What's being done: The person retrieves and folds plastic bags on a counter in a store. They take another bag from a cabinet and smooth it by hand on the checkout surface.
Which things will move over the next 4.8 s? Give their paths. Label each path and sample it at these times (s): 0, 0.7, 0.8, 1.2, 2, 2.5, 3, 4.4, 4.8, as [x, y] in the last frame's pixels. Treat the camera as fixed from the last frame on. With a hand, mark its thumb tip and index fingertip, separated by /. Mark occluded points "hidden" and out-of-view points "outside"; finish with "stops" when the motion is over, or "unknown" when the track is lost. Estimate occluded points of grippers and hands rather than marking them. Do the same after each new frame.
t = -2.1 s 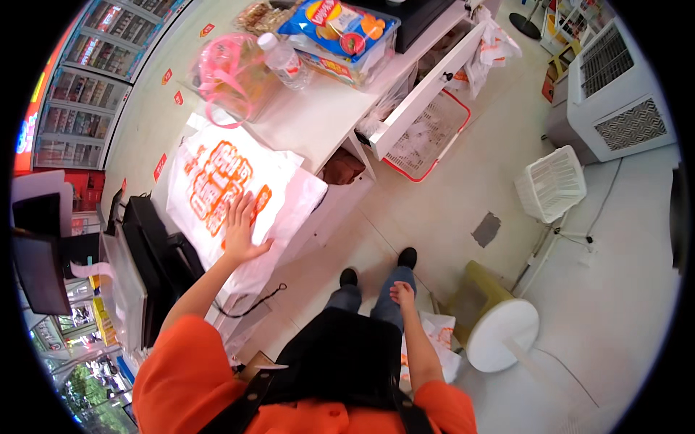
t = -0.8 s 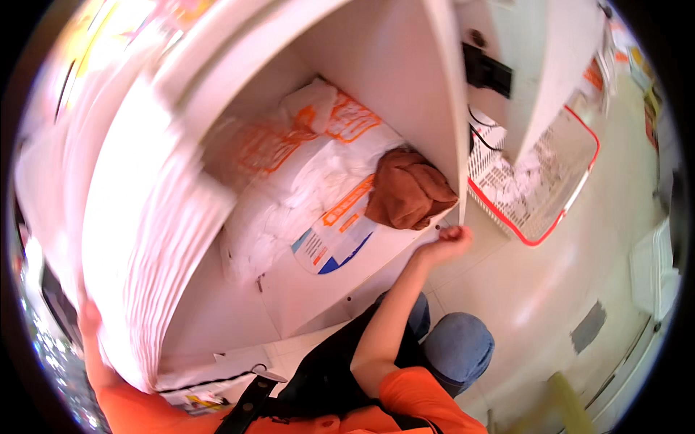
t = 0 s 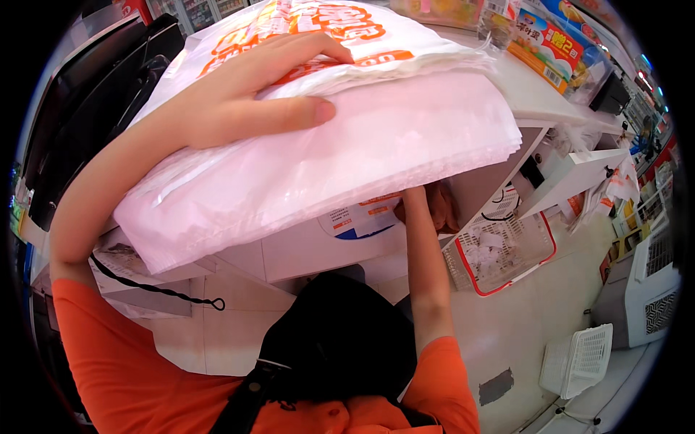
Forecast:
medium bundle of white plastic bags with orange print: [469, 214] [491, 267] [519, 286] hidden [379, 54] stops
left hand: [323, 112]/[340, 67] [330, 107]/[348, 63] [331, 107]/[346, 63] [344, 126]/[387, 68] [283, 129]/[290, 90] [268, 172]/[285, 75] [213, 215]/[245, 86] [276, 174]/[314, 81] [332, 144]/[369, 70]
right hand: [371, 163]/[374, 143] [542, 338]/[540, 328] [555, 358]/[557, 347] unknown

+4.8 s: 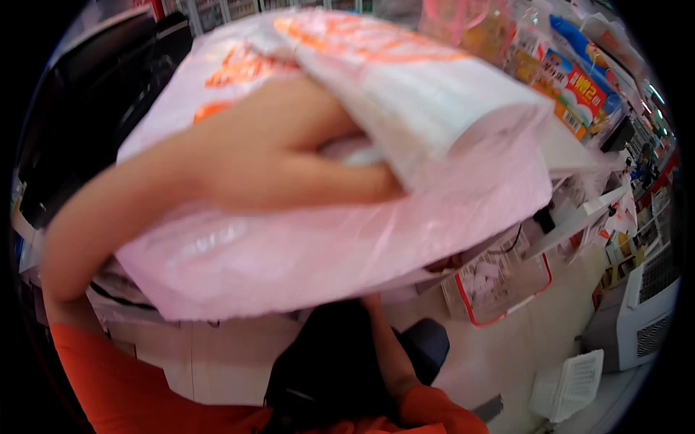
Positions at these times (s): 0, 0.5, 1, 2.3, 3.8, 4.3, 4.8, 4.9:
medium bundle of white plastic bags with orange print: [418, 87] [418, 87] [418, 87] [361, 27] outside outside hidden outside
small folded bundle of white plastic bags with orange print: hidden [403, 339] hidden [448, 9] stops
left hand: [369, 200]/[413, 116] [399, 302]/[476, 175] [421, 184]/[454, 123] [431, 193]/[424, 173] [353, 71]/[337, 104] [266, 63]/[280, 83] [321, 57]/[337, 87] [299, 50]/[323, 76]
right hand: [355, 276]/[359, 271] [445, 368]/[454, 357] unknown

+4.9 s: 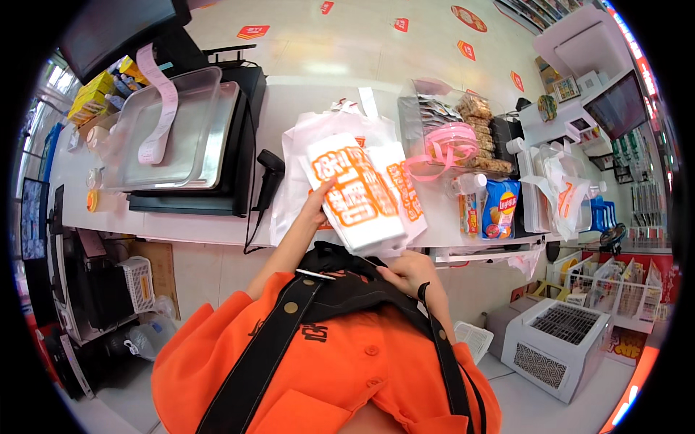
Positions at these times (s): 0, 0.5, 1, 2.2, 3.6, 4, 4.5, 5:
medium bundle of white plastic bags with orange print: [354, 193] [319, 176] stops
small folded bundle of white plastic bags with orange print: [404, 190] [404, 190] [396, 193] [401, 201] [404, 188] [422, 187] [394, 210] [405, 212]
left hand: [333, 178]/[343, 178] [305, 179]/[304, 174] [380, 156]/[374, 143] [384, 189]/[385, 182] [327, 114]/[328, 130] [192, 122]/[202, 121] [412, 216]/[417, 216] [392, 193]/[396, 193]
right hand: [383, 269]/[395, 275] [432, 200]/[431, 197] [393, 208]/[406, 195] [435, 208]/[430, 203] [421, 214]/[428, 201] [439, 200]/[447, 188] [406, 224]/[408, 213] [425, 205]/[419, 204]

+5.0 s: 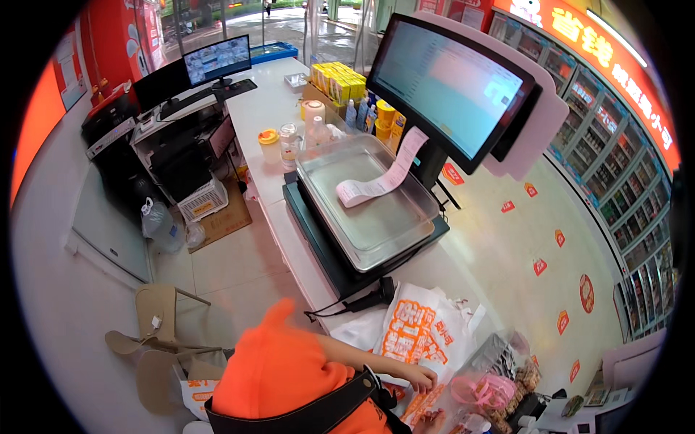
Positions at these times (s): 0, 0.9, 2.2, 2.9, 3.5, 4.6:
medium bundle of white plastic bags with orange print: [408, 329] [408, 331] [431, 348] [395, 310] [386, 288] [432, 369]
small folded bundle of white plastic bags with orange print: [424, 404] [422, 402] [422, 402] [424, 397] [442, 409] hidden
left hand: [430, 386]/[431, 388] [398, 343]/[395, 346] [415, 339]/[411, 337] [384, 288]/[391, 287] [383, 261]/[390, 259] [405, 350]/[418, 342]
right hand: [439, 411]/[435, 407] [377, 369]/[410, 357] [395, 378]/[412, 368] [397, 401]/[423, 402] [437, 426]/[458, 422] [446, 420]/[461, 399]

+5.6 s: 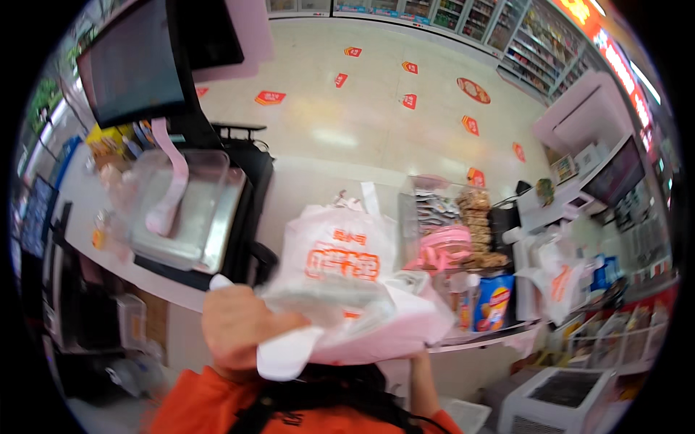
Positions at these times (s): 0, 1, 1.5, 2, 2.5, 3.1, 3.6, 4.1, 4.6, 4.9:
medium bundle of white plastic bags with orange print: [347, 320] [339, 284] [346, 284] stops
thin red wire tie: [341, 196] [341, 196] [341, 196] [341, 196] [339, 193] [350, 200] [338, 188] [320, 195] [323, 199] [326, 199]
left hand: [300, 335]/[302, 317] [344, 215]/[338, 214] [346, 216]/[350, 217] [348, 218]/[351, 216] [356, 206]/[356, 200] [349, 214]/[349, 206] [349, 216]/[353, 213] [347, 207]/[344, 205] [342, 213]/[346, 210] [343, 218]/[348, 215]
right hand: [379, 349]/[375, 324] [376, 320]/[375, 316] [382, 324]/[382, 322] [362, 222]/[366, 215] [357, 221]/[358, 219] [355, 213]/[362, 213] [357, 204]/[360, 199] [354, 223]/[353, 216] stops

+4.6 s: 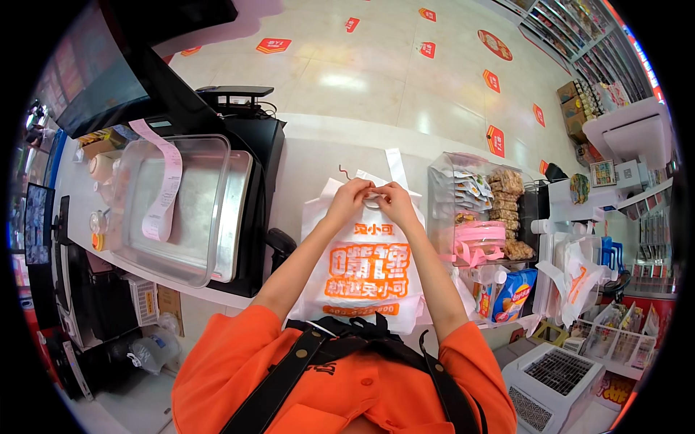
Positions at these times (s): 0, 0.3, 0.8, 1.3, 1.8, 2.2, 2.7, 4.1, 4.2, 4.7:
thin red wire tie: [345, 173] [349, 173] hidden hidden hidden [355, 171] [360, 170] [361, 183] stops
left hand: [367, 189]/[370, 186] [367, 193]/[373, 189] [364, 194]/[358, 191] [369, 192]/[369, 190] [365, 197]/[366, 200] [374, 190]/[367, 195] [371, 192]/[367, 196] [361, 195]/[363, 188] [363, 195]/[365, 187] [376, 184]/[376, 180]
right hand: [379, 197]/[374, 190] [383, 202]/[379, 196] [384, 202]/[384, 199] [382, 196]/[383, 193] [375, 188]/[377, 189] [376, 183]/[377, 186] [374, 184]/[377, 186] [382, 186]/[381, 186] [383, 187]/[380, 185] [382, 196]/[382, 184]

